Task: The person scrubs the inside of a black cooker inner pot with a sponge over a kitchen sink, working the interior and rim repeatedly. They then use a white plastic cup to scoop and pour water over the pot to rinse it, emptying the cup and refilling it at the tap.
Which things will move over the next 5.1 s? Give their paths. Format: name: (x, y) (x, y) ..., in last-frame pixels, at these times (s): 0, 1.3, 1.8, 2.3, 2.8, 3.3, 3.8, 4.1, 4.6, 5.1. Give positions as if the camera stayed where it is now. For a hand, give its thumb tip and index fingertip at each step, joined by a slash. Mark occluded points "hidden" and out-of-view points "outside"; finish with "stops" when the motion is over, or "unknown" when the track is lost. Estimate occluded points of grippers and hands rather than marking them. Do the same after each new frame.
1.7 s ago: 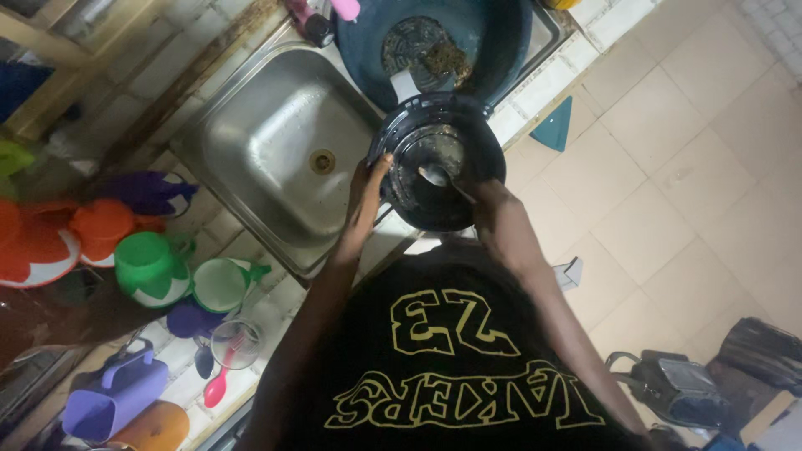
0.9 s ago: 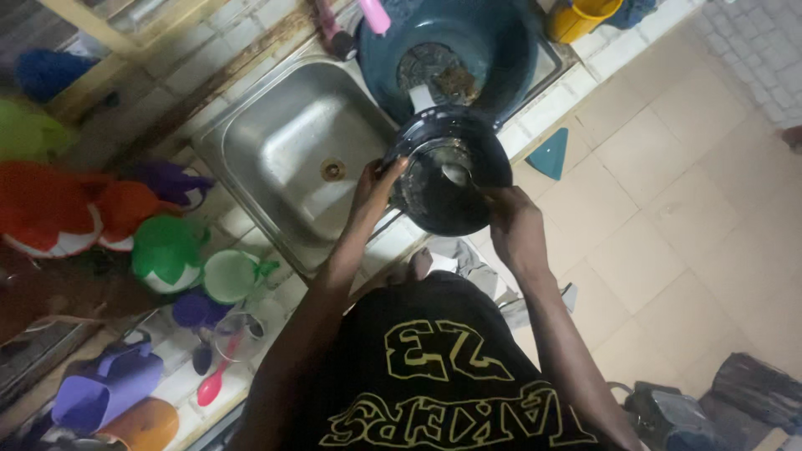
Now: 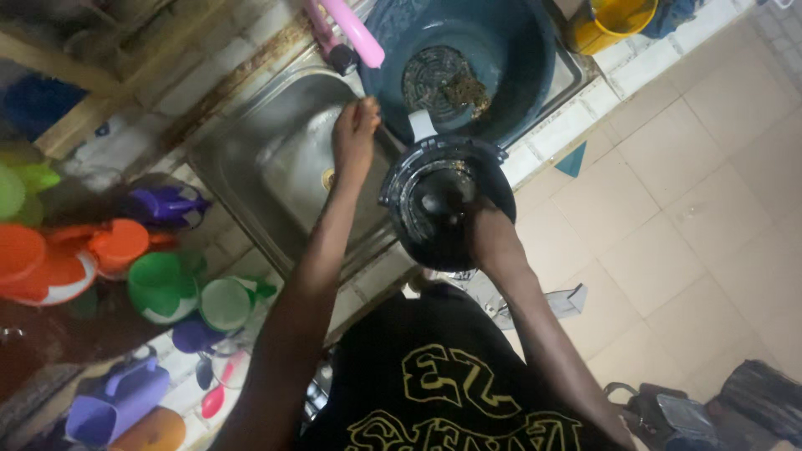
metal spoon: (445, 209) (454, 237) (454, 237) (454, 237) (454, 237) (454, 237) hidden hidden hidden hidden
round black slotted tray: (437, 83) (456, 91) (496, 106) (465, 200) (462, 228) (475, 227) (456, 233) (448, 228) (455, 217) (455, 217)
left hand: (367, 106)/(373, 105) (433, 80)/(430, 89) (477, 136)/(483, 125) (417, 211)/(406, 180) (403, 249)/(411, 248) (425, 238)/(430, 229) (414, 252)/(433, 241) (399, 222)/(407, 205) (288, 0)/outside outside
right hand: (471, 220)/(469, 211) (486, 70)/(484, 64) (558, 86)/(540, 83) (516, 211)/(525, 181) (522, 242)/(514, 231) (532, 242)/(521, 224) (511, 236)/(501, 224) (463, 175)/(464, 166) outside outside

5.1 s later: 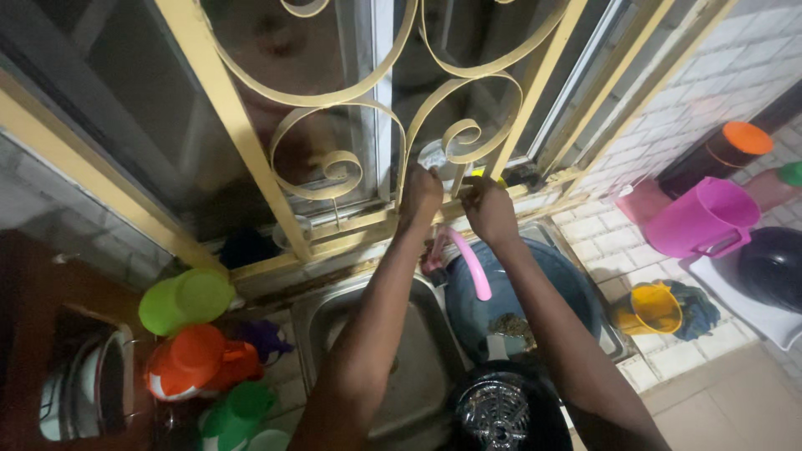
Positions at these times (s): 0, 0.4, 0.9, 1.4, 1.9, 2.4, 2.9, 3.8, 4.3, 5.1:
translucent white plastic cup: (437, 160) (444, 137) (505, 121) (546, 214) (456, 360) (435, 322) (457, 296) (454, 284) (452, 288) (449, 302)
dark tap knob: (437, 276) (437, 276) (437, 276) (437, 276) (437, 276) (437, 276) (423, 263) (422, 259) (420, 260) (422, 269)
left hand: (437, 168)/(422, 168) (429, 150)/(421, 141) (462, 143)/(461, 136) (428, 234)/(427, 217) (393, 336)/(402, 315) (402, 281)/(401, 273) (442, 261)/(423, 267) (426, 257)/(437, 261) (420, 258)/(429, 262) (425, 306)/(411, 295)
right hand: (466, 197)/(464, 180) (500, 167)/(499, 163) (518, 137)/(520, 129) (569, 236)/(586, 214) (491, 382)/(497, 336) (460, 325)/(463, 306) (479, 319)/(483, 290) (475, 305)/(481, 281) (468, 301)/(482, 273) (463, 327)/(479, 293)

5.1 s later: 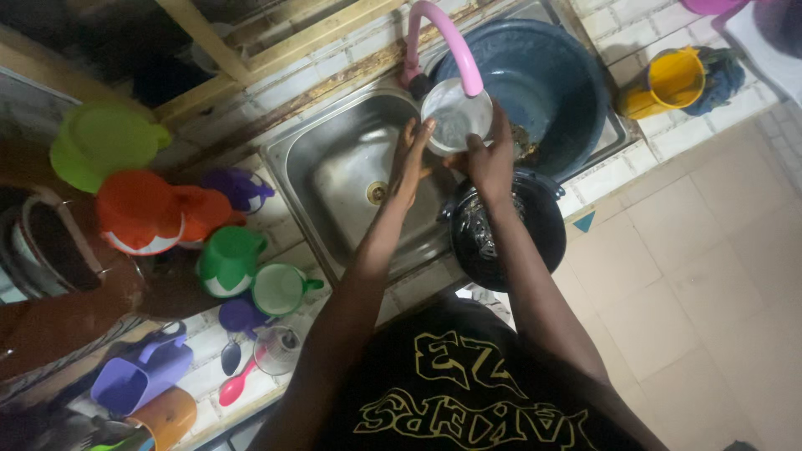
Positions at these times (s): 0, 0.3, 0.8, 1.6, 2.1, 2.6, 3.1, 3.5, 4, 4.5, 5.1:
translucent white plastic cup: (455, 118) (456, 118) (457, 132) (455, 131) (454, 127) (445, 128) (380, 129) (383, 131) (402, 133) (452, 120) (460, 122)
brown scouring sponge: (521, 140) (521, 140) (521, 140) (532, 115) (530, 102) (510, 111) (437, 119) (438, 115) (447, 109) (504, 82) (516, 91)
left hand: (427, 126)/(410, 121) (433, 126)/(414, 118) (434, 134)/(427, 131) (430, 133)/(433, 132) (434, 129)/(427, 130) (428, 127)/(409, 133) (363, 137)/(339, 141) (364, 143)/(341, 136) (390, 137)/(374, 134) (428, 119)/(434, 121) (434, 121)/(435, 121)
right hand: (473, 142)/(491, 100) (468, 138)/(494, 103) (537, 120)/(535, 113) (530, 120)/(527, 121) (548, 93)/(524, 87) (502, 98)/(499, 94) (432, 109)/(433, 117) (433, 96)/(428, 101) (447, 104)/(441, 101) (500, 75)/(495, 64) (500, 97)/(505, 78)

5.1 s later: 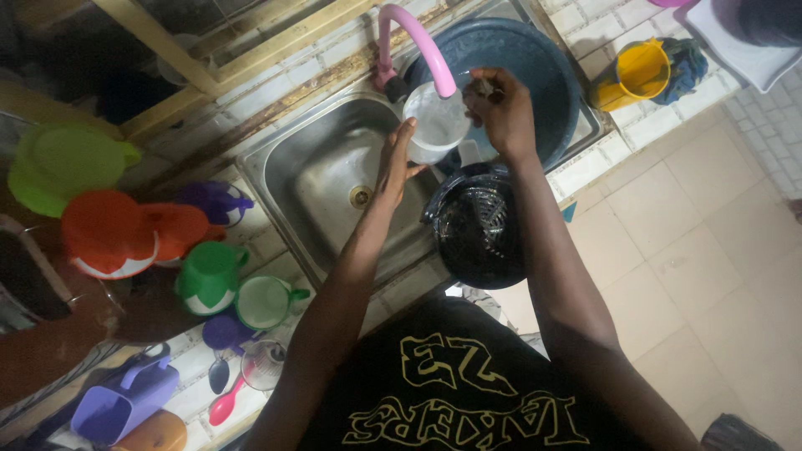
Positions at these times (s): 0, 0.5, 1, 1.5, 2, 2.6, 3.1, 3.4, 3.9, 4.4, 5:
translucent white plastic cup: (435, 123) (432, 122) (440, 112) (430, 113) (435, 112) (433, 112) (441, 105) (441, 103) (439, 106) (417, 124) (393, 145)
brown scouring sponge: (482, 91) (454, 106) (439, 118) (427, 117) (433, 119) (429, 118) (438, 113) (439, 110) (435, 112) (412, 130) (391, 150)
left hand: (408, 123)/(410, 122) (410, 119)/(410, 120) (393, 109)/(397, 114) (391, 79)/(390, 78) (411, 78)/(393, 80) (406, 76)/(388, 71) (408, 69)/(391, 62) (406, 67)/(405, 79) (404, 68)/(407, 79) (353, 129)/(390, 146) (344, 136)/(393, 139)
right hand: (471, 96)/(474, 78) (458, 105)/(458, 76) (476, 109)/(467, 92) (465, 105)/(461, 83) (467, 112)/(466, 96) (470, 117)/(468, 102) (473, 115)/(479, 98) (473, 112)/(477, 97) (470, 113)/(479, 97) (451, 133)/(449, 118) (425, 150)/(426, 132)

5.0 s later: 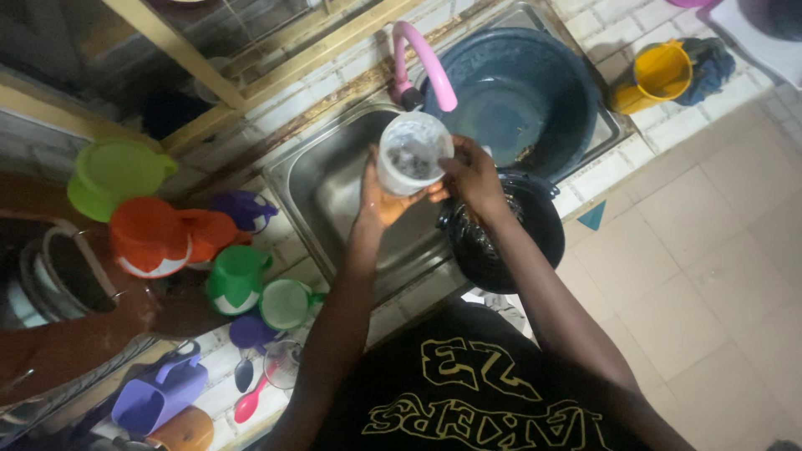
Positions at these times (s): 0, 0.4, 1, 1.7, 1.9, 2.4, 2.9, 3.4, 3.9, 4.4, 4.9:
translucent white plastic cup: (412, 154) (455, 181) (532, 204) (538, 203) (531, 195) (543, 204) (541, 205) (546, 204) (541, 198) (522, 207) (513, 191)
brown scouring sponge: (410, 159) (446, 185) (514, 212) (520, 213) (553, 216) hidden hidden hidden hidden hidden (523, 219)
left hand: (366, 147)/(413, 149) (399, 162)/(437, 160) (488, 176)/(517, 184) (495, 173)/(508, 182) (490, 166)/(518, 176) (500, 173)/(521, 183) (496, 173)/(527, 186) (501, 173)/(530, 189) (495, 171)/(525, 180) (477, 171)/(509, 177) (465, 170)/(503, 176)
right hand: (442, 158)/(443, 141) (514, 199)/(500, 184) (523, 229)/(510, 207) (514, 231)/(507, 213) (560, 226)/(538, 200) (515, 242)/(504, 218) (526, 224)/(530, 202) (517, 244)/(507, 223) (509, 237)/(501, 207) (494, 234)/(482, 209) (520, 229)/(509, 211)

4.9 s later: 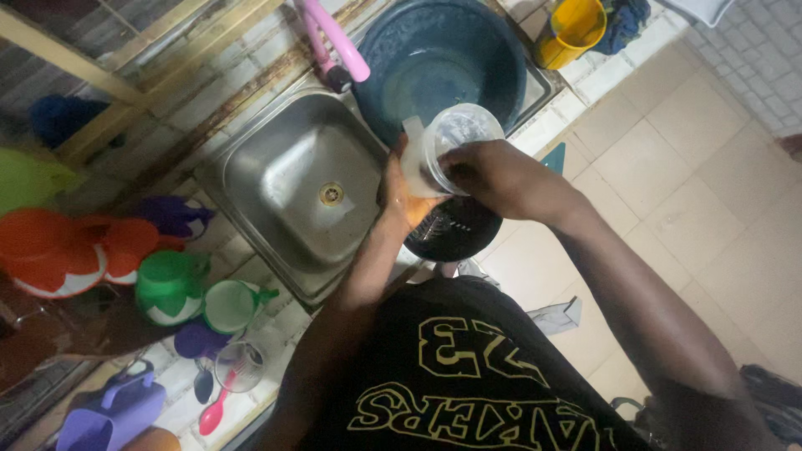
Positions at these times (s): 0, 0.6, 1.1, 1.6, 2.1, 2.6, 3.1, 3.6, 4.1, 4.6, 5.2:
translucent white plastic cup: (451, 152) (456, 147) (465, 156) (466, 166) (465, 164) (459, 163) (451, 159) (440, 148) (442, 158) stops
brown scouring sponge: (456, 173) (462, 161) (476, 175) (463, 190) (459, 188) (460, 187) (464, 185) (470, 161) (446, 184) stops
left hand: (399, 138)/(439, 139) (395, 142)/(423, 127) (404, 130)/(459, 145) (412, 137)/(446, 134) (404, 139)/(446, 124) (408, 131)/(441, 130) (394, 133)/(421, 115) (385, 125)/(429, 125) (384, 144)/(413, 118) (376, 129)/(429, 131) (372, 129)/(426, 133)
right hand: (453, 183)/(442, 167) (465, 183)/(457, 150) (464, 210)/(459, 193) (443, 213)/(444, 187) (459, 224)/(449, 202) (451, 221)/(449, 197) (466, 218)/(453, 188) (482, 188)/(460, 169) (434, 209)/(432, 187) (456, 207)/(434, 191) (451, 204)/(432, 185)

